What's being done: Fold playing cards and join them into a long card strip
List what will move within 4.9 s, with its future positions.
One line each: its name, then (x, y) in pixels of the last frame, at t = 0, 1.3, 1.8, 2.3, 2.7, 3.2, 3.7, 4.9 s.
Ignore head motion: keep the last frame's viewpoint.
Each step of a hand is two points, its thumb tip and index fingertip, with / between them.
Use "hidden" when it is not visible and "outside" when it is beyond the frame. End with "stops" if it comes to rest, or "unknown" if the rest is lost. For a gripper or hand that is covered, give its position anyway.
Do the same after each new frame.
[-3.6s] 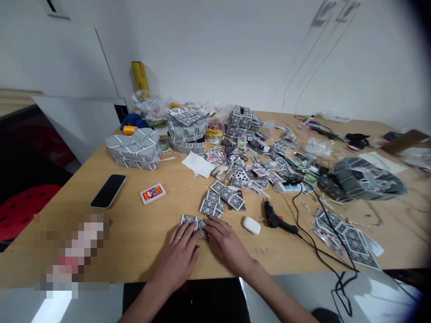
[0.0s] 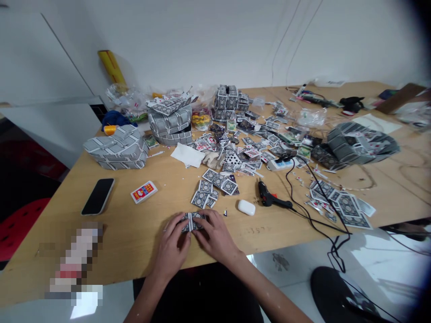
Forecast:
left hand: (185, 232)/(191, 220) (185, 233)/(192, 224) (186, 235)/(192, 224) (188, 233)/(193, 222) (188, 233)/(191, 222) (188, 231)/(192, 221) (189, 231)/(192, 221) (149, 197)/(147, 189)
right hand: (196, 231)/(192, 220) (255, 155)/(253, 153) (249, 162)/(248, 159) (229, 184)/(224, 180) (195, 233)/(187, 221) (198, 233)/(188, 221) (199, 233)/(189, 220) (200, 229)/(192, 221)

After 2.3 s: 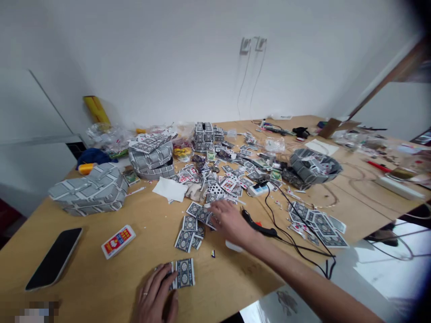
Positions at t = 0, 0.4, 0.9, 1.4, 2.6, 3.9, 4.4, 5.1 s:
left hand: (171, 290)/(177, 273) (171, 289)/(175, 272) (172, 287)/(176, 271) (173, 287)/(176, 271) (124, 247)/(124, 236) (119, 247)/(120, 234) (120, 246)/(121, 234) (118, 244)/(119, 231)
right hand: (213, 218)/(208, 214) (180, 288)/(170, 273) (183, 288)/(171, 273) (185, 288)/(172, 271) (186, 282)/(175, 273) stops

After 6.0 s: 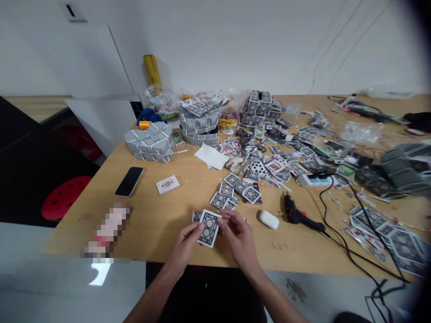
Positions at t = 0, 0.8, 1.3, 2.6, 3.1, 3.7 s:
playing card with red face and black patterned back: (209, 228) (209, 245) (207, 243) (210, 243) (212, 239) (214, 240)
left hand: (204, 223)/(210, 229) (209, 238)/(211, 230) (208, 238)/(210, 229) (209, 240)/(212, 230) (210, 237)/(214, 230) (212, 238)/(215, 231)
right hand: (219, 220)/(219, 213) (219, 233)/(213, 228) (214, 237)/(211, 228) (218, 237)/(213, 228) stops

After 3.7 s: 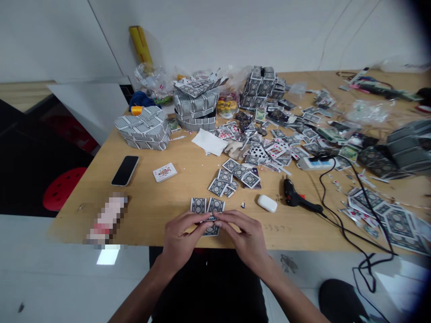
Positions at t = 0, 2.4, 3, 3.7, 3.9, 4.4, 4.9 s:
left hand: (210, 223)/(212, 217) (202, 220)/(203, 213) (206, 225)/(210, 216) stops
right hand: (218, 223)/(213, 216) (260, 286)/(260, 273) (215, 227)/(213, 212) (220, 224)/(210, 213) (221, 224)/(210, 212) (222, 222)/(211, 214) (220, 222)/(211, 215)

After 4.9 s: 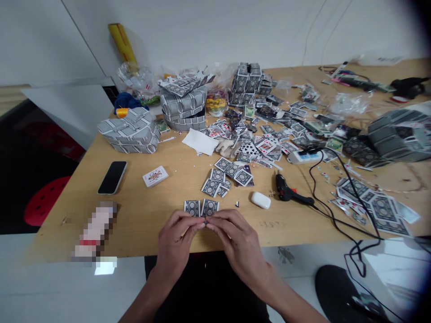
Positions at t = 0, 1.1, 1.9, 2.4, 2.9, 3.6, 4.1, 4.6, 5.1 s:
playing card with red face and black patterned back: (205, 223) (200, 234) (200, 234) (200, 235) (200, 234) (203, 234) (204, 236) (198, 232) (197, 231)
left hand: (200, 222)/(204, 219) (204, 227)/(204, 222) (205, 227)/(206, 229) (204, 230)/(206, 229) (204, 229)/(205, 227) (205, 229)/(204, 228) (204, 235)/(206, 238) (192, 238)/(206, 236) (198, 227)/(200, 222)
right hand: (214, 225)/(203, 219) (210, 230)/(206, 232) (211, 231)/(209, 229) (212, 228)/(210, 232) (208, 230)/(203, 227) (212, 227)/(205, 226) (214, 233)/(208, 234) (210, 228)/(207, 220) (208, 229)/(204, 224)

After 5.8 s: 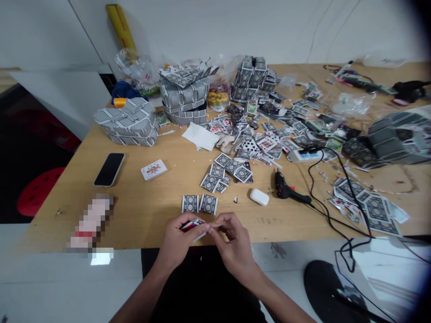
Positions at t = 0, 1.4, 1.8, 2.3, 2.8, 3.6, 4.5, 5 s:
white earbud case: (259, 196) (259, 196) (259, 196) (256, 199) (198, 219) (131, 149) stops
black smartphone: (110, 169) (110, 169) (110, 169) (110, 169) (110, 169) (110, 169) (106, 170) (101, 170)
left hand: (207, 225)/(204, 227) (204, 223)/(203, 228) (201, 220)/(204, 226) (191, 206)/(193, 196) (204, 217)/(202, 207) (131, 148)/(125, 147) (111, 163)/(103, 161) (106, 185)/(101, 166)
right hand: (208, 226)/(216, 225) (207, 230)/(218, 230) (208, 230)/(212, 226) (256, 201)/(252, 192) (204, 225)/(195, 206) (198, 229)/(192, 224) (201, 234)/(191, 234) (204, 229)/(197, 230)

